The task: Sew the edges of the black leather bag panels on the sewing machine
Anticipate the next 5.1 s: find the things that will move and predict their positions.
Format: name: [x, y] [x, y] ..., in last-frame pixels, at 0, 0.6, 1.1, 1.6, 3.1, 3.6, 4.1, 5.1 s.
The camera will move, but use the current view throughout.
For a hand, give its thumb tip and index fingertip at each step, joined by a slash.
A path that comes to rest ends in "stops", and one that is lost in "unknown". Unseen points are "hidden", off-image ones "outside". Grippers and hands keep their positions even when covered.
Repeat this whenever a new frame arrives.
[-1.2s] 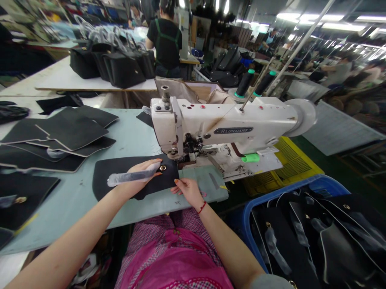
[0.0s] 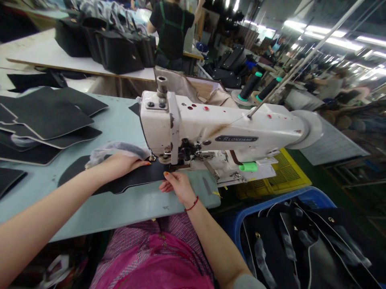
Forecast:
black leather bag panel with plastic-wrapped handle: [118, 175] [131, 168] [129, 172] [126, 173] hidden [134, 196] [132, 199] [161, 198]
left hand: [149, 161]/[148, 157] [147, 165]/[135, 172] [162, 168]/[162, 177] [163, 169]/[161, 176] unknown
right hand: [166, 171]/[163, 183] [164, 163]/[161, 176] [165, 166]/[163, 177] [166, 167]/[168, 177] [166, 202]/[164, 210] [174, 180]/[169, 182] [158, 167]/[154, 176] [163, 184]/[165, 189]

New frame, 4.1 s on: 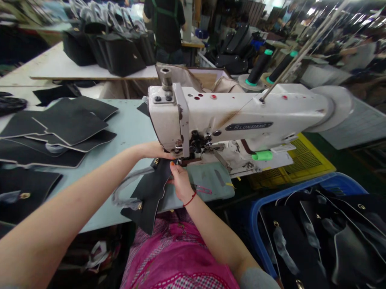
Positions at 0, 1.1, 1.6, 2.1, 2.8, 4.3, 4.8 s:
black leather bag panel with plastic-wrapped handle: [151, 193] [176, 191] [177, 202] [178, 204] [174, 192] [163, 173] [160, 169]
right hand: [171, 162]/[168, 171] [177, 177]/[180, 182] [182, 191]/[183, 184] [183, 188]/[190, 196] [180, 177]/[182, 183] [178, 160]/[178, 169] [179, 158]/[177, 167]

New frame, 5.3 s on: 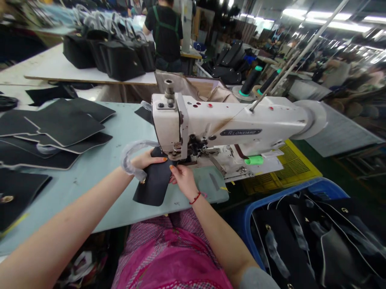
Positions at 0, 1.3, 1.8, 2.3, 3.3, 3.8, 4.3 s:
black leather bag panel with plastic-wrapped handle: [156, 173] [153, 165] [154, 165] [155, 166] [165, 173] [164, 172] [163, 170]
right hand: [170, 166]/[172, 174] [166, 163]/[165, 175] [172, 173]/[169, 178] [311, 135]/[310, 127] [176, 174]/[175, 178] [173, 173]/[175, 183] [173, 170]/[177, 181]

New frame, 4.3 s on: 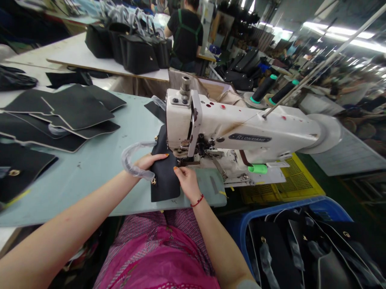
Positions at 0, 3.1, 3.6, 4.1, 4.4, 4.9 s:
right hand: [175, 167]/[177, 179] [183, 163]/[181, 172] [178, 166]/[176, 175] [177, 177]/[171, 176] [176, 177]/[170, 175] [177, 178]/[175, 187]

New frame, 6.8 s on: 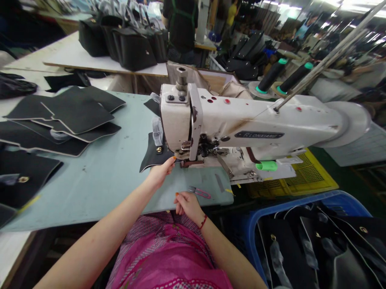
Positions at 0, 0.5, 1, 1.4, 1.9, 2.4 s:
black leather bag panel with plastic-wrapped handle: [158, 149] [153, 163] [149, 177] [148, 175] [151, 178] [148, 180]
right hand: [176, 193]/[174, 203] [176, 194]/[175, 203] [193, 176]/[186, 176] [176, 163]/[178, 176] [178, 166]/[182, 177] [180, 168]/[186, 179]

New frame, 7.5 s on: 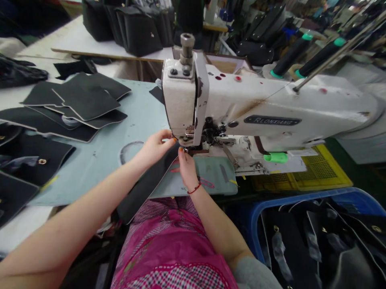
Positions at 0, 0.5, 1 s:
black leather bag panel with plastic-wrapped handle: [149, 181] [148, 183] [180, 194]
left hand: [178, 145]/[178, 140] [182, 150]/[187, 143] [186, 150]/[184, 148]
right hand: [180, 149]/[173, 157] [175, 151]/[176, 163] [181, 155]/[187, 166]

